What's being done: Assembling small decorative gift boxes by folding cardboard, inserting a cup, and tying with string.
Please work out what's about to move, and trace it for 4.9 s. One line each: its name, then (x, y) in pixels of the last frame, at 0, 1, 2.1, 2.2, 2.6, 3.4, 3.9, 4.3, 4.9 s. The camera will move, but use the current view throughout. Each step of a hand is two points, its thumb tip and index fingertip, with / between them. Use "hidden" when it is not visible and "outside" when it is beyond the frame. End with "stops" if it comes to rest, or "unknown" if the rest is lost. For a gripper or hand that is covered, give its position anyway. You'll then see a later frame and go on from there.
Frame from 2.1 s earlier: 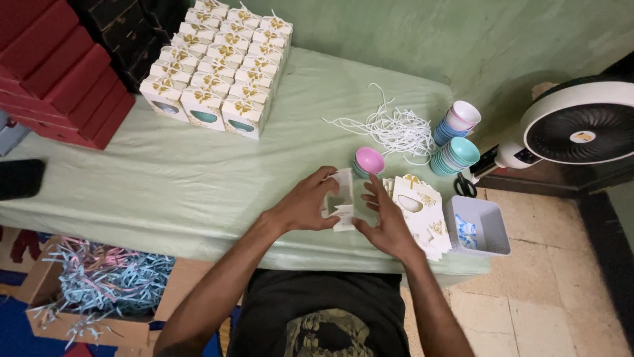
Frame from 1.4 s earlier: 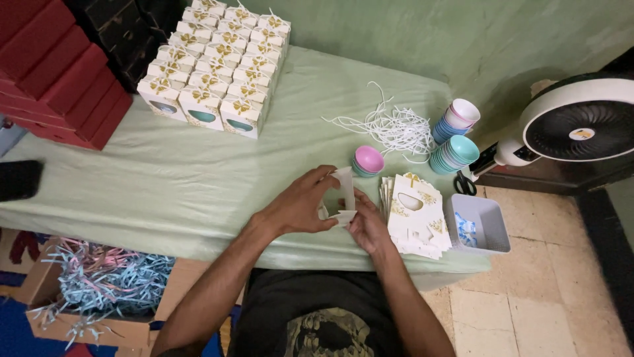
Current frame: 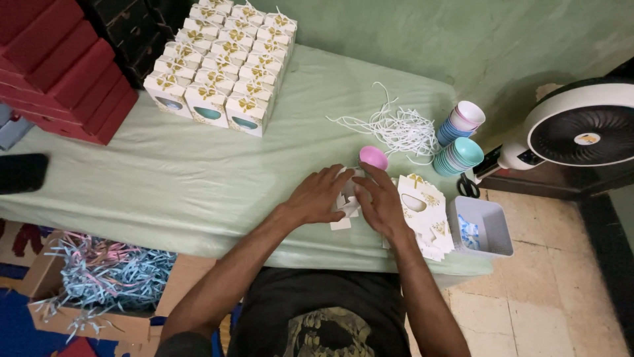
left hand: (343, 214)/(353, 170) (344, 213)/(351, 165) (346, 212)/(353, 172) (346, 212)/(352, 170) (346, 213)/(352, 171) (355, 209)/(344, 176) stops
right hand: (357, 187)/(354, 180) (360, 181)/(349, 166) (354, 193)/(353, 177) (354, 192)/(355, 188) (354, 187)/(361, 192) (354, 186)/(356, 188) (355, 188)/(356, 189) (358, 188)/(351, 186) (357, 192)/(351, 177)

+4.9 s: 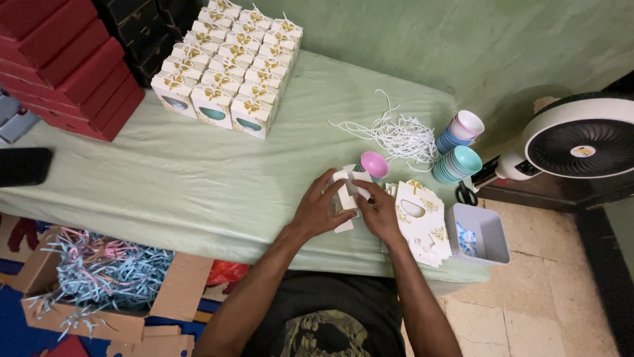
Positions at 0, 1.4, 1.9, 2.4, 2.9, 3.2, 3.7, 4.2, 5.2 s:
right hand: (357, 195)/(352, 180) (354, 176)/(352, 167) (351, 177)/(352, 162) (347, 180)/(351, 168) (345, 177)/(347, 171) (345, 176)/(348, 169) (350, 178)/(349, 172) (353, 175)/(347, 170) (369, 178)/(369, 167)

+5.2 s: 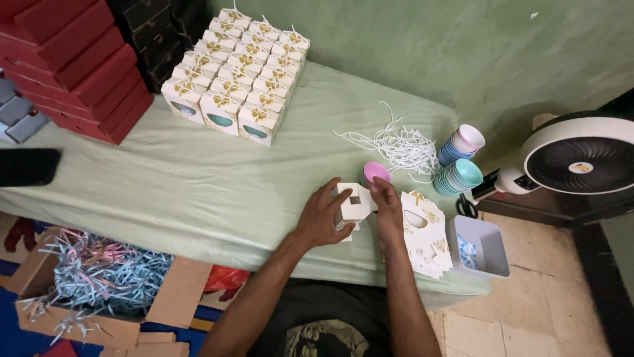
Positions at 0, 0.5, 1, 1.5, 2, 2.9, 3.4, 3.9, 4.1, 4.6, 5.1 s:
right hand: (373, 187)/(374, 177) (394, 173)/(400, 164) (384, 189)/(383, 181) (356, 189)/(357, 181) (347, 199)/(351, 182) (350, 203)/(360, 181) (364, 197)/(356, 191) (349, 197)/(354, 186) (353, 197)/(355, 184) (356, 195)/(352, 185) (358, 194)/(355, 184)

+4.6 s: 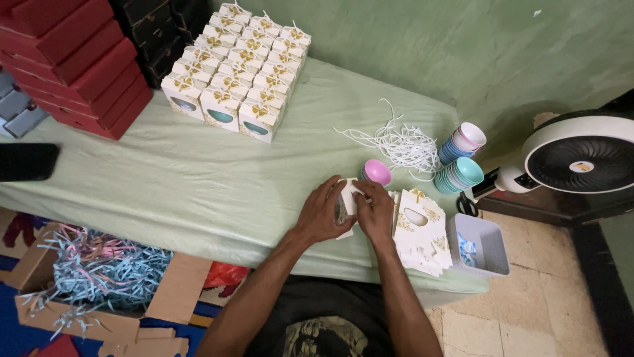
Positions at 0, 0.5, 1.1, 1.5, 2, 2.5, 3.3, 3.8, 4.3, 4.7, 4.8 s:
right hand: (357, 193)/(353, 182) (358, 192)/(356, 182) (361, 192)/(353, 183) (357, 195)/(360, 189) (358, 200)/(359, 196) (358, 201)/(359, 197) (359, 203)/(359, 199) (355, 207)/(355, 202) (345, 213)/(351, 195) (342, 207)/(359, 183) (342, 204)/(364, 178)

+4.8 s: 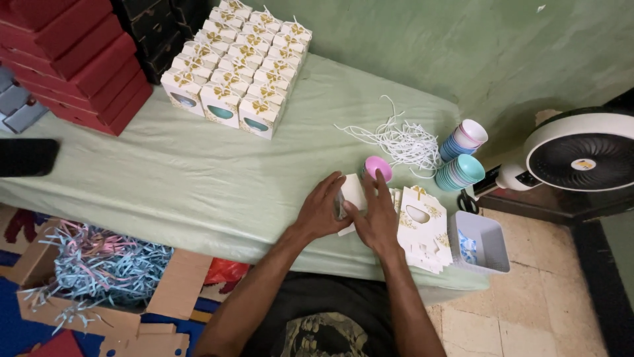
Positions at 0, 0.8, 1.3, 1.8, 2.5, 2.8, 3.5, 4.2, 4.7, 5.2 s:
white and gold cardboard gift box: (351, 197) (350, 196) (334, 186) (360, 212) (356, 197) (352, 194) (349, 193) stops
left hand: (350, 216)/(344, 178) (353, 216)/(343, 178) (320, 183)/(311, 164) (337, 192)/(336, 216) (320, 184)/(331, 175) (329, 182)/(323, 170) (348, 205)/(339, 171) (349, 208)/(332, 169) stops
right hand: (344, 201)/(365, 174) (330, 224)/(357, 184) (377, 223)/(395, 195) (369, 229)/(386, 200) (379, 209)/(377, 198) (372, 208)/(375, 193) (365, 210)/(369, 192) (361, 208)/(368, 193) (395, 193)/(401, 180) (370, 177)/(390, 163)

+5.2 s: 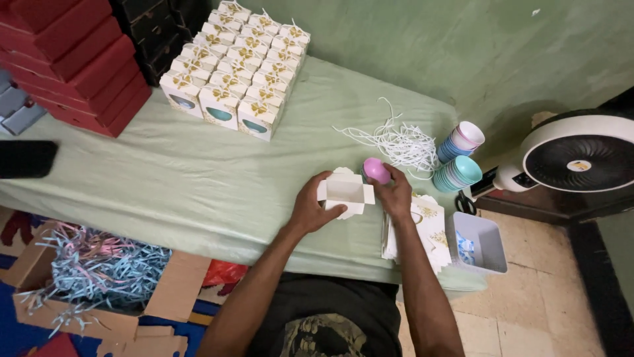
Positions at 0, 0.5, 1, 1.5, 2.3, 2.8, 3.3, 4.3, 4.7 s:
small pink cup: (376, 171) (382, 169) (410, 160) (411, 172) (342, 191) (344, 194) stops
right hand: (366, 178)/(386, 164) (371, 178)/(390, 164) (424, 162)/(422, 154) (406, 172)/(401, 164) (356, 197)/(354, 181) (347, 205)/(352, 185) (345, 201)/(345, 195) (454, 254)/(458, 241) (456, 244)/(457, 239)

